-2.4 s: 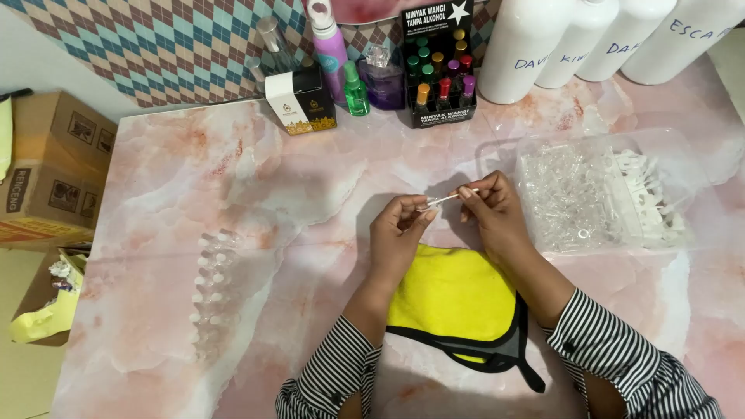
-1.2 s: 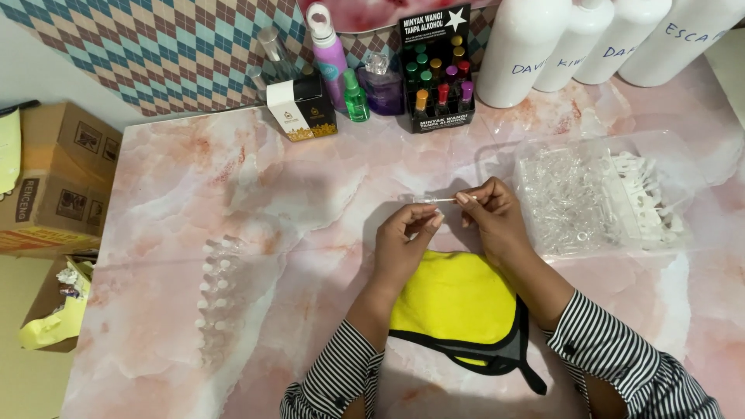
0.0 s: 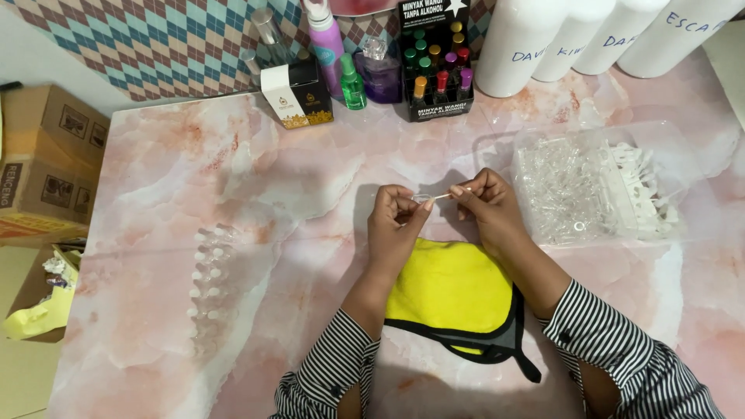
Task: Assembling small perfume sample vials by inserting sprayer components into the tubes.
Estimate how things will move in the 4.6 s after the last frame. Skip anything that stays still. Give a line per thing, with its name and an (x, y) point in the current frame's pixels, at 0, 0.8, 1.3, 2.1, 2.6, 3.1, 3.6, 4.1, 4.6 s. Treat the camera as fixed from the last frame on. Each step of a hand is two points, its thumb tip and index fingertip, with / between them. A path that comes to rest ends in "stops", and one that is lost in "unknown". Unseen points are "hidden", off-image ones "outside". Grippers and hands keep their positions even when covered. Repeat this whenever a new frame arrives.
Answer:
white cotton swab: (443, 196) (444, 196) (443, 199) (446, 197) (454, 192) (445, 197) (450, 191) (452, 192) (457, 187)
left hand: (430, 205)/(412, 198) (434, 205)/(428, 189) (432, 205)/(427, 182) (436, 209)/(428, 199) (433, 205)/(426, 192) (428, 198)/(432, 210) (437, 210)/(430, 196) (429, 199)/(433, 212) (435, 203)/(429, 195)
right hand: (453, 187)/(465, 192) (454, 186)/(466, 192) (450, 191)/(462, 195) (454, 185)/(465, 189) (466, 178)/(476, 183) (450, 190)/(464, 193) (463, 181)/(473, 185) (462, 181)/(472, 188) (471, 174)/(480, 177)

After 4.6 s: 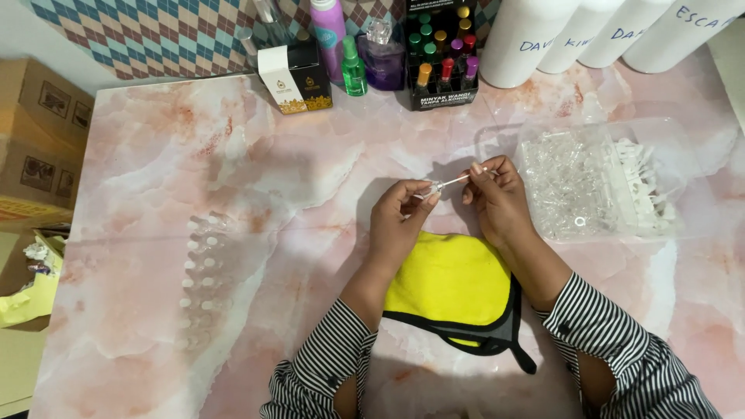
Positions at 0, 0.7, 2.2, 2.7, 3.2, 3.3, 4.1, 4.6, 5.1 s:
white cotton swab: (459, 179) (445, 189) (448, 190) (447, 191) (451, 186) (448, 189) (454, 187) (448, 190) (458, 183)
right hand: (473, 166)/(482, 169) (456, 178)/(470, 180) (458, 178)/(471, 183) (456, 180)/(470, 183) (461, 174)/(474, 181) (459, 177)/(471, 181) (465, 174)/(478, 178) (456, 177)/(469, 181) (472, 168)/(484, 174)

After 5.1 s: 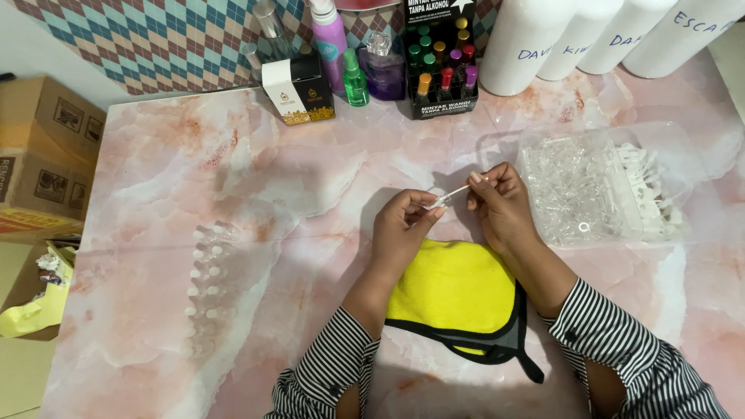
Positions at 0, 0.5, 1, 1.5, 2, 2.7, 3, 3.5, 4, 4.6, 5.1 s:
left hand: (444, 210)/(437, 200) (444, 209)/(435, 197) (431, 201)/(427, 188) (433, 203)/(426, 188) (429, 199)/(429, 193) (439, 206)/(430, 192) (441, 210)/(431, 196) (427, 195)/(429, 194) (443, 209)/(431, 197) (438, 202)/(433, 193) (437, 201)/(426, 190)
right hand: (474, 175)/(486, 181) (465, 180)/(477, 184) (459, 184)/(470, 188) (473, 173)/(485, 181) (462, 184)/(473, 188) (459, 182)/(473, 186) (458, 184)/(473, 187) (462, 179)/(474, 183) (461, 181)/(475, 185) (460, 184)/(473, 189) (455, 186)/(469, 188)

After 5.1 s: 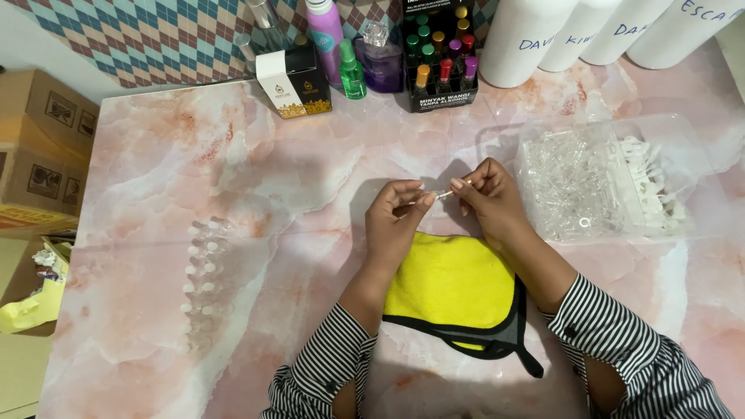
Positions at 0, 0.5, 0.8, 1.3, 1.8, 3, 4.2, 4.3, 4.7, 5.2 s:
white cotton swab: (448, 193) (454, 186) (455, 190) (453, 185) (450, 186) (451, 191) (428, 201) (433, 201) stops
small clear sample vial: (433, 197) (426, 192) (434, 201) (428, 190) (419, 190) (431, 198) (419, 200) (423, 198) hidden hidden
left hand: (436, 196)/(425, 185) (428, 193)/(423, 184) (436, 196)/(437, 196) (432, 195)/(426, 186) (424, 193)/(416, 181) (439, 203)/(430, 192) (423, 200)/(426, 193) (428, 201)/(430, 193) (601, 183)/(616, 178) (656, 199)/(662, 194)
right hand: (454, 180)/(468, 183) (467, 170)/(481, 178) (464, 173)/(477, 178) (466, 172)/(479, 179) (463, 172)/(476, 179) (460, 177)/(473, 183) (435, 208)/(436, 203) (434, 209)/(433, 197) (604, 172)/(611, 154) (614, 202)/(617, 188)

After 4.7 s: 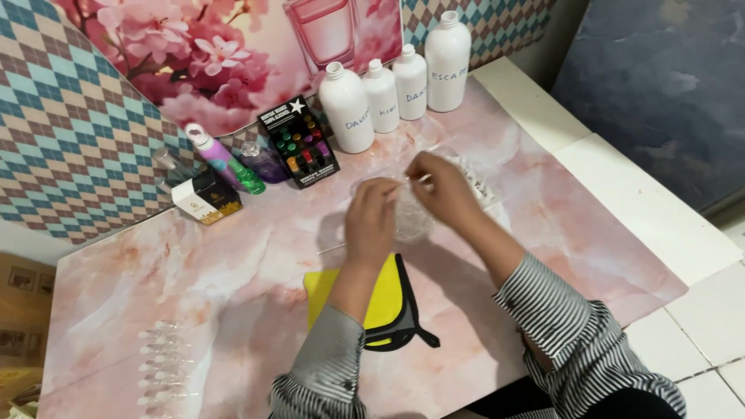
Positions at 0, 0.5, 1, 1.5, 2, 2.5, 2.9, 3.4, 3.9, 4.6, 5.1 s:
small clear sample vial: hidden hidden hidden (363, 227) (304, 256) (308, 254) (304, 256) (302, 264) (231, 377) outside outside
small clear sample vial: hidden hidden hidden hidden hidden hidden hidden hidden (256, 333) (187, 415) (201, 396)
white vial cap with stem: hidden hidden hidden (389, 205) (331, 231) (317, 247) (308, 253) (307, 262) (229, 382) outside outside
white vial cap with stem: hidden hidden hidden hidden hidden hidden hidden (315, 253) (254, 325) (187, 409) (201, 389)
left hand: (392, 193)/(397, 187) (460, 191)/(464, 187) (445, 193)/(451, 189) (361, 227)/(361, 219) (298, 256)/(304, 251) (301, 254)/(305, 251) (298, 256)/(302, 251) (292, 262)/(300, 257) (238, 363)/(221, 352) outside outside/(159, 416)
right hand: (413, 185)/(410, 174) (459, 202)/(458, 192) (469, 196)/(457, 190) (380, 214)/(383, 204) (320, 235)/(323, 229) (316, 246)/(329, 242) (310, 252)/(319, 250) (307, 259)/(321, 247) (259, 338)/(249, 318) outside/(179, 418) (200, 405)/(195, 393)

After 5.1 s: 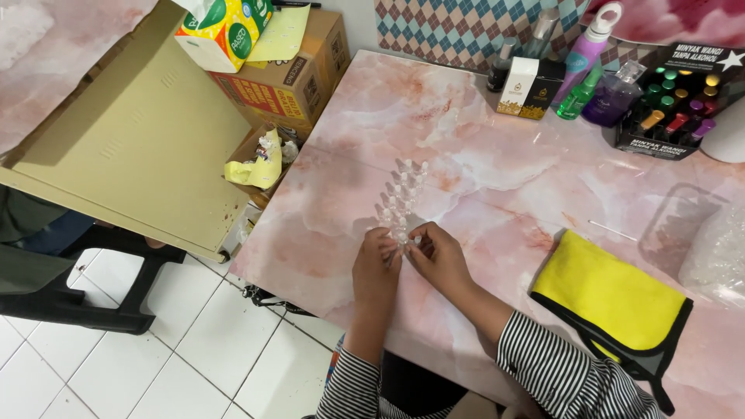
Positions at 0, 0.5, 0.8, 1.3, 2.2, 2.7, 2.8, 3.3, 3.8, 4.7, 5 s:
small clear sample vial: (388, 248) (382, 237) (380, 239) (381, 237) (395, 232) (393, 231) (394, 232) (389, 237) (384, 231) stops
small clear sample vial: (414, 244) (413, 240) (411, 241) (410, 242) (413, 242) (415, 242) (418, 241) (436, 225) (449, 182) (442, 175) (443, 173)
white vial cap with stem: (388, 243) (382, 233) (380, 233) (381, 232) hidden hidden hidden (389, 233) (382, 229) stops
white vial cap with stem: (418, 240) (415, 237) (413, 238) (413, 239) (417, 240) (419, 240) (422, 238) (441, 221) (451, 179) (442, 170) (442, 169)
left hand: (399, 252)/(388, 233) (387, 241)/(369, 219) (384, 244)/(366, 221) (385, 241)/(366, 218) (391, 237)/(395, 214) (392, 237)/(394, 216) (392, 237)/(394, 217) (388, 235)/(392, 218) (480, 211)/(448, 181) (475, 205)/(445, 186) (510, 224)/(504, 196)
right hand: (410, 249)/(412, 238) (405, 248)/(411, 237) (402, 248)/(408, 238) (402, 249)/(409, 239) (403, 251)/(410, 240) (404, 249)/(411, 240) (406, 248)/(413, 238) (425, 230)/(434, 220) (441, 186)/(449, 176) (444, 188)/(445, 166) (507, 212)/(506, 195)

